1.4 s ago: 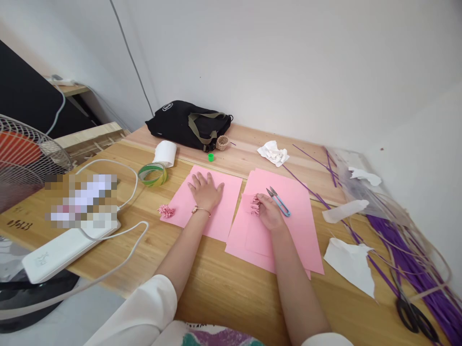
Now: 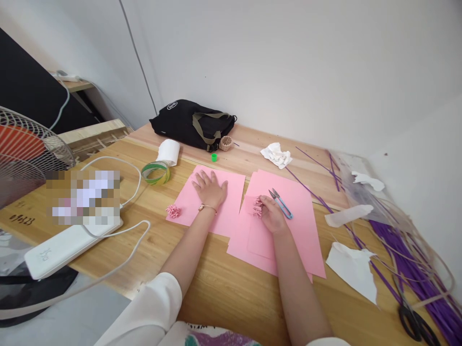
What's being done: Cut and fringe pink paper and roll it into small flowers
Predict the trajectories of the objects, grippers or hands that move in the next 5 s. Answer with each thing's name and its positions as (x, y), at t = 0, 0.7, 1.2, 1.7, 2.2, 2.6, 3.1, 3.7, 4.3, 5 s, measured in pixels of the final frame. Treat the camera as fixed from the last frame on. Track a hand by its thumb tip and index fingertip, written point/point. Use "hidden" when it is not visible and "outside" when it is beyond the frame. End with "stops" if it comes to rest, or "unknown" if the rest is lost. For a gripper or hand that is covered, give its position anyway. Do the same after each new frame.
fringed pink paper strip: (257, 208) (257, 208) (257, 209) (242, 211) (231, 204) stops
right hand: (259, 198)/(260, 200) (259, 198)/(260, 200) (255, 201)/(256, 202) (250, 206)/(245, 209) (211, 173)/(210, 174) (199, 180)/(198, 171) (196, 171)/(195, 171) (198, 168)/(199, 171) (199, 188)/(194, 185) (193, 178)/(188, 179)

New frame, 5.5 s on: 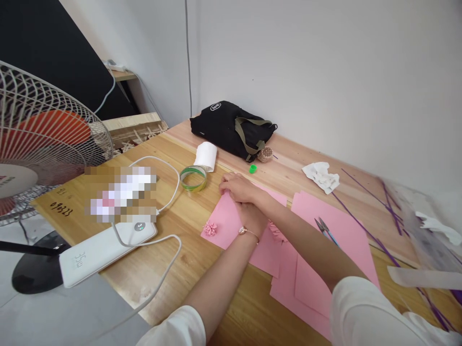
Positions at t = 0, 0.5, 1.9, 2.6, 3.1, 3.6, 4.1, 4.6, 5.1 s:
single pink paper sheet: (246, 224) (246, 224) (246, 224) (246, 224) (246, 222) (247, 224) (257, 236) stops
right hand: (230, 191)/(222, 196) (229, 190)/(224, 195) (228, 183)/(228, 187) (234, 189)/(232, 189) (241, 182)/(234, 174) (241, 181)/(235, 178) (234, 185)/(234, 184) (230, 182)/(229, 184) (232, 177)/(233, 178)

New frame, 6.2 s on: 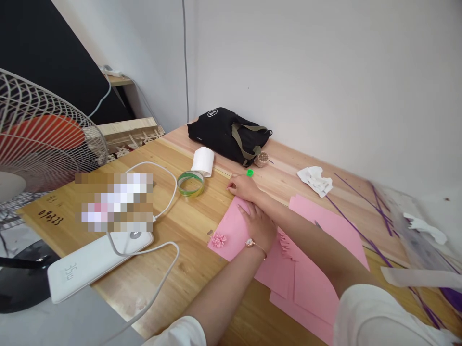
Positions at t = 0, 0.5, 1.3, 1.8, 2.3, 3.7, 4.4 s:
right hand: (228, 188)/(227, 190) (228, 188)/(228, 189) (320, 169)/(318, 170) (324, 174)/(324, 173) (325, 176)/(328, 176) (327, 175)/(324, 177) (326, 181)/(318, 176)

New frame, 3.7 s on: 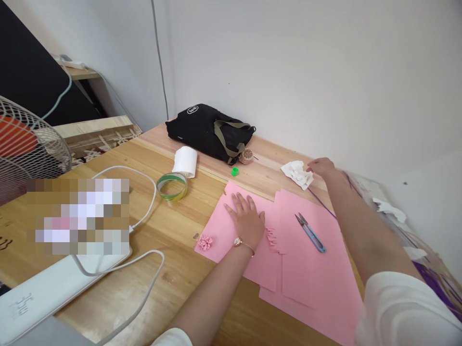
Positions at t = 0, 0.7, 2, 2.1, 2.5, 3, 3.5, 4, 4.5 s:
right hand: (309, 168)/(306, 170) (308, 174)/(301, 170) (314, 178)/(308, 170) (315, 179)/(308, 171) (318, 177)/(307, 169) (319, 174)/(306, 165) (312, 176)/(304, 170) (311, 174)/(305, 171) (310, 178)/(308, 170)

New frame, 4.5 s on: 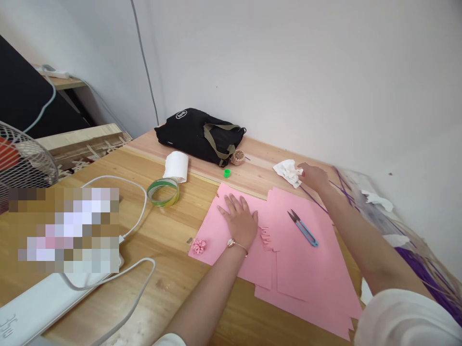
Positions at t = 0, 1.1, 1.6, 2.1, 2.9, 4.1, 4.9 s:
flat white tissue: (366, 291) (380, 296) (210, 202) (207, 182) (197, 191) (399, 309) (405, 313)
left hand: (255, 212)/(241, 196) (255, 212)/(246, 208) unknown
right hand: (301, 176)/(298, 168) (391, 308)/(370, 290) (227, 212)/(213, 206) (209, 185)/(207, 187) (203, 194)/(199, 196) (418, 299)/(407, 296) (277, 238)/(271, 233)

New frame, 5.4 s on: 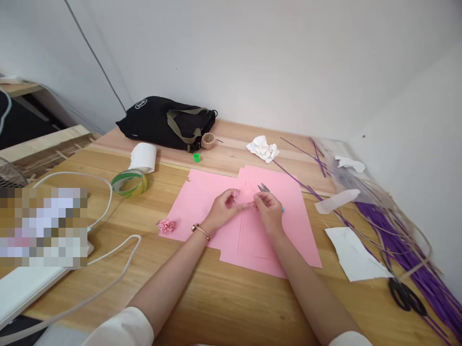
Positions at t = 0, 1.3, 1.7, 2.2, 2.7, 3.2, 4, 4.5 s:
fringed pink paper strip: (245, 203) (237, 190) stops
left hand: (246, 205)/(241, 194) (231, 193)/(232, 188) (238, 193)/(235, 192) stops
right hand: (254, 195)/(256, 197) (246, 186)/(243, 189) (241, 188)/(245, 193) (253, 181)/(247, 186) (249, 186)/(246, 188) (250, 185)/(249, 187) (247, 189)/(246, 188) (242, 197)/(244, 190)

